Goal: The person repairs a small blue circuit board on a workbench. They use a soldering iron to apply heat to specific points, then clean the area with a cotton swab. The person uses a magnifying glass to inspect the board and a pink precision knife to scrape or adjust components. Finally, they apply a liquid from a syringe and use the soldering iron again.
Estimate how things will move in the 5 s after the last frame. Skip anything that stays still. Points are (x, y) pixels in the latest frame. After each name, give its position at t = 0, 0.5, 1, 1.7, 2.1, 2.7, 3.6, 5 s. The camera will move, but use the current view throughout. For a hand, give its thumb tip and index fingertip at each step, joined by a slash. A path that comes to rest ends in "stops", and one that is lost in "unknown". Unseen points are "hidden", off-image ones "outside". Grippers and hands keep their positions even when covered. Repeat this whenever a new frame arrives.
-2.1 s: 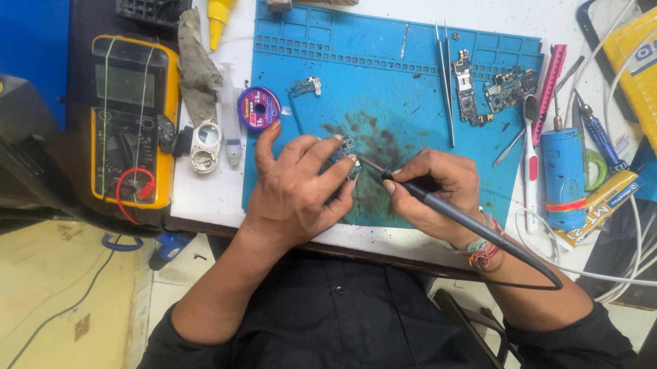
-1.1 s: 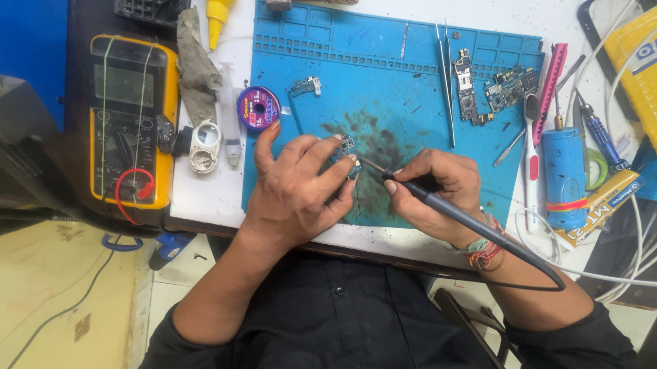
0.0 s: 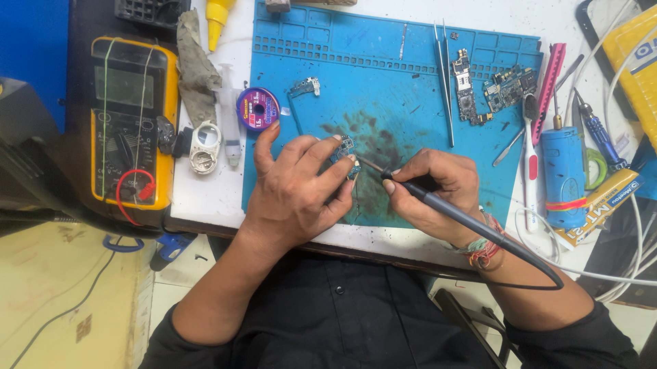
black soldering iron: (436, 203) (436, 202) (437, 202) (436, 202) (436, 201) (436, 200) (435, 200) (451, 186)
small blue circuit board: (345, 154) (345, 154) (346, 154) (346, 154) (346, 154) (346, 153) (345, 153) (366, 161)
left hand: (350, 181)/(348, 159) (350, 181)/(348, 159) (350, 182)/(348, 159) (350, 182)/(349, 159) (350, 182)/(349, 159) (350, 181)/(349, 159) (350, 181)/(348, 159) (346, 193)/(358, 144)
right hand: (389, 183)/(400, 178) (389, 183)/(400, 179) (389, 182)/(400, 177) (388, 182)/(400, 177) (388, 182)/(399, 177) (388, 181)/(398, 176) (388, 180)/(398, 175) (414, 160)/(427, 147)

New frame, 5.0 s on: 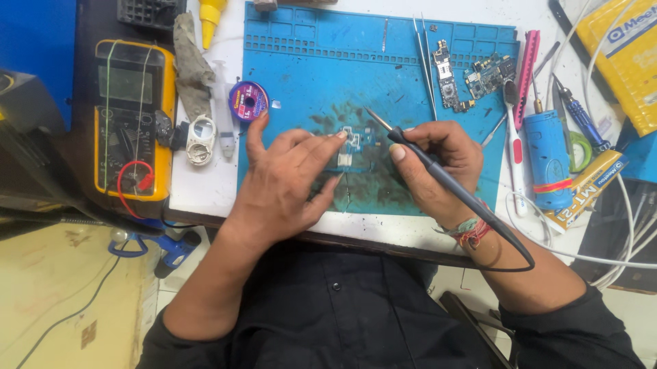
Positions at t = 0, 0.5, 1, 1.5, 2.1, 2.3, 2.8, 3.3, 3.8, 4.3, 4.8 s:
black soldering iron: (436, 171) (443, 165) (449, 167) (454, 167) (433, 190) (418, 192) (414, 189) stops
left hand: (336, 182)/(344, 133) (356, 177)/(349, 140) (336, 185)/(376, 159) (356, 174)/(343, 139) (352, 172)/(337, 118) (338, 175)/(325, 146) (338, 173)/(329, 155) stops
right hand: (400, 148)/(412, 135) (410, 142)/(421, 129) (419, 143)/(430, 135) (425, 145)/(438, 131) (389, 172)/(397, 167) (373, 177)/(382, 170) stops

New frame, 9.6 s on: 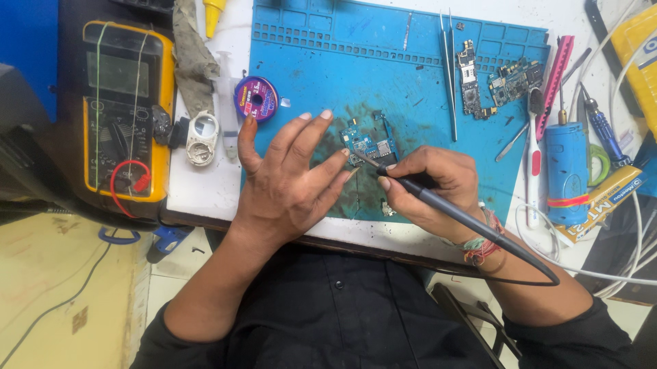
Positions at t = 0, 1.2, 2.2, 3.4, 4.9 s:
black soldering iron: (429, 198) (428, 198) (427, 196) (425, 195) (431, 218)
small blue circuit board: (370, 148) (370, 147) (371, 146) hidden (376, 162)
right hand: (384, 180)/(394, 173) (385, 181)/(392, 173) (384, 179)/(392, 171) (383, 179)/(391, 169) (381, 204)/(418, 181)

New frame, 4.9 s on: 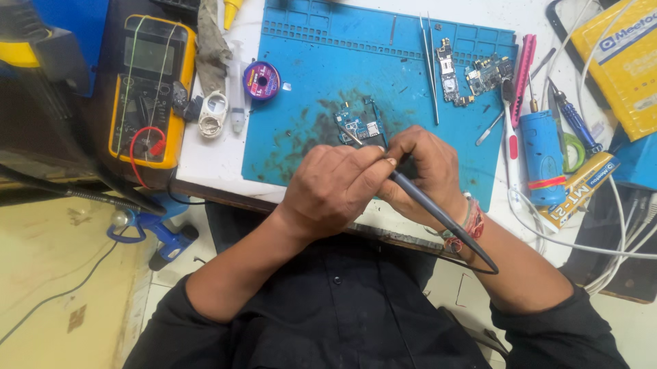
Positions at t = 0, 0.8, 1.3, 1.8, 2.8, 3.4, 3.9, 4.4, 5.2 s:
small blue circuit board: (360, 127) (360, 127) (360, 127) (360, 127) (353, 128) (368, 126) (366, 134) (361, 141) (356, 138)
white and red toothbrush: (511, 142) (511, 142) (511, 142) (511, 142) (496, 96) (435, 125) (435, 138) (431, 144) (426, 137)
right hand: (364, 178)/(394, 154) (372, 167)/(394, 136) (369, 170)/(387, 142) (373, 160)/(388, 137) (482, 92)/(496, 87) (414, 117)/(418, 109) (403, 130)/(401, 118) (394, 136)/(391, 129) (385, 139)/(376, 130)

